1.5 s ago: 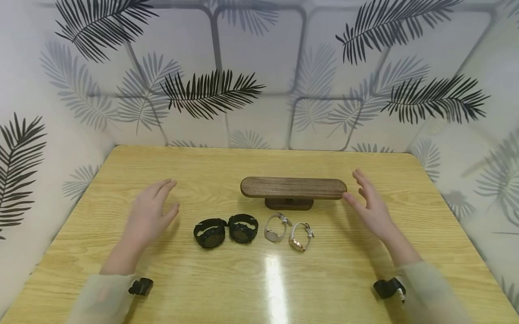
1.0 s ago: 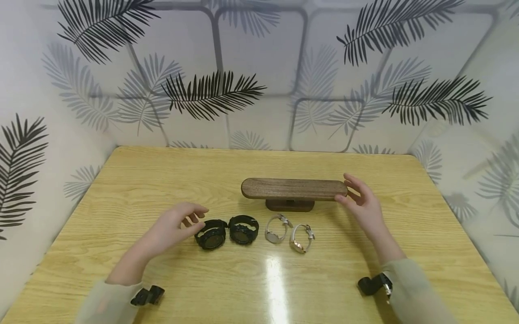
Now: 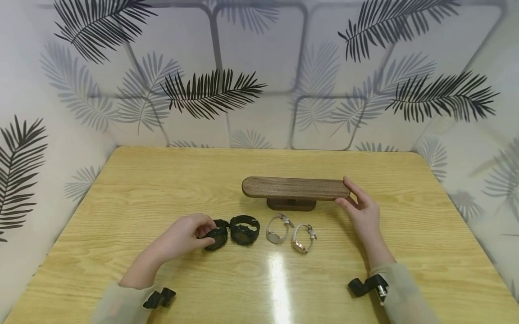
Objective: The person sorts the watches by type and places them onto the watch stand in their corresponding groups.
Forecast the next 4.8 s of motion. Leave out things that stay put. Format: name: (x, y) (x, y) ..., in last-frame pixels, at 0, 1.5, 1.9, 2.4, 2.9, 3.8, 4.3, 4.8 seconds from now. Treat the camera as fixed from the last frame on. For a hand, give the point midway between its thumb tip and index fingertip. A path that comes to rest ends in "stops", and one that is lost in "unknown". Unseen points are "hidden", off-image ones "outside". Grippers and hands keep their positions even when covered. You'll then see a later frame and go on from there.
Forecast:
black digital sports watch: (216, 236) (242, 186) (248, 185) (252, 185) (255, 185) (276, 185) (281, 185) (281, 185)
left hand: (220, 230) (237, 180) (243, 181) (250, 183) (255, 181) (273, 183) (278, 183) (269, 187)

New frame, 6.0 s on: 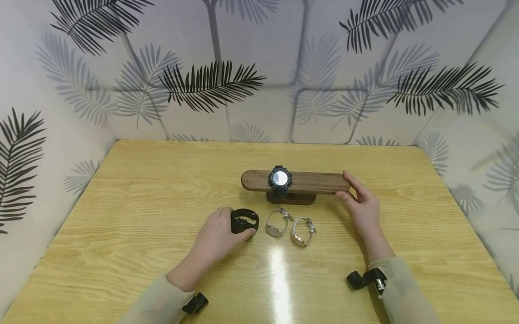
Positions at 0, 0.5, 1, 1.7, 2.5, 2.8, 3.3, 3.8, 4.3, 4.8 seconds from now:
black digital sports watch: (244, 221) (243, 220) (240, 215) (232, 201) (237, 183) (241, 182) (250, 180) (259, 180) (263, 179) (263, 180)
left hand: (245, 216) (245, 213) (245, 209) (238, 195) (246, 180) (250, 179) (258, 177) (266, 177) (270, 177) (258, 169)

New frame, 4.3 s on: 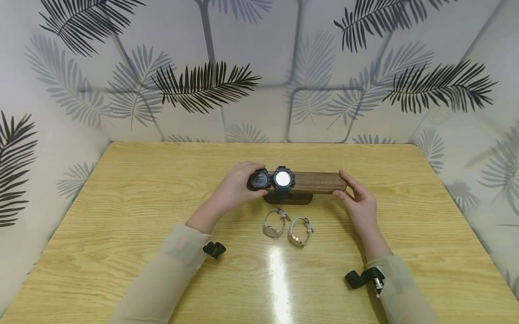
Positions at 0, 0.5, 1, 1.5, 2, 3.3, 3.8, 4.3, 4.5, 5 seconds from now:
rose-gold watch with white strap: (299, 233) (299, 233) (299, 233) (299, 233) (299, 233) (299, 233) (297, 237) (296, 237) (296, 236) (302, 212)
left hand: (266, 178) (254, 170) (247, 175) stops
right hand: (333, 180) (333, 180) (334, 181) (333, 181) (333, 181) (292, 231) (293, 229) (292, 231) (291, 230) (298, 210)

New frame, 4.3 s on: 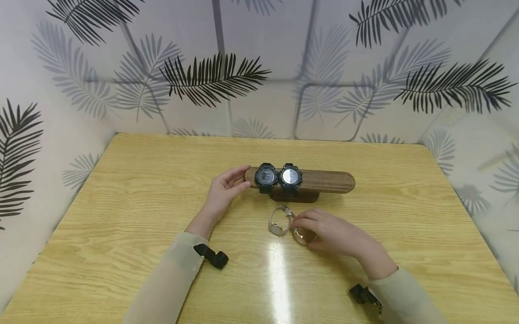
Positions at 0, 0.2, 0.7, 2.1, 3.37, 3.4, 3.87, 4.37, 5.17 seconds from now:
rose-gold watch with white strap: (302, 235) (301, 234) (309, 210) (350, 178) (340, 182) (340, 182) (331, 182) (319, 181) (312, 181)
right hand: (298, 229) (297, 228) (305, 208) (344, 177) (334, 181) (334, 182) (325, 181) (314, 180) (307, 179)

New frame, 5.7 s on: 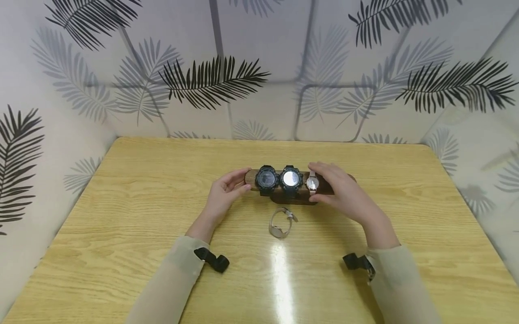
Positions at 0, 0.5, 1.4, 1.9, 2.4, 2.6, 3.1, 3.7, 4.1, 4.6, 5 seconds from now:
silver watch with pale strap: (281, 225) (281, 225) (277, 229) (276, 229) (280, 224) (281, 223) (296, 210) (337, 181) (350, 175) (350, 176) (347, 180)
right hand: (307, 181) (283, 215) (276, 224) (275, 228) (278, 223) (280, 222) (294, 210) (332, 184) (343, 178) stops

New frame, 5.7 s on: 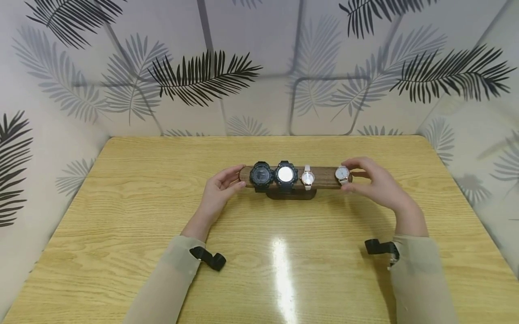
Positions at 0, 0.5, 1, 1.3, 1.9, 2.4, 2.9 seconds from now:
silver watch with pale strap: (342, 174) (343, 176) (341, 176) (340, 177) (334, 177) (327, 177) hidden
right hand: (337, 174) (338, 176) (333, 177) (331, 176) (326, 176) (319, 177) unknown

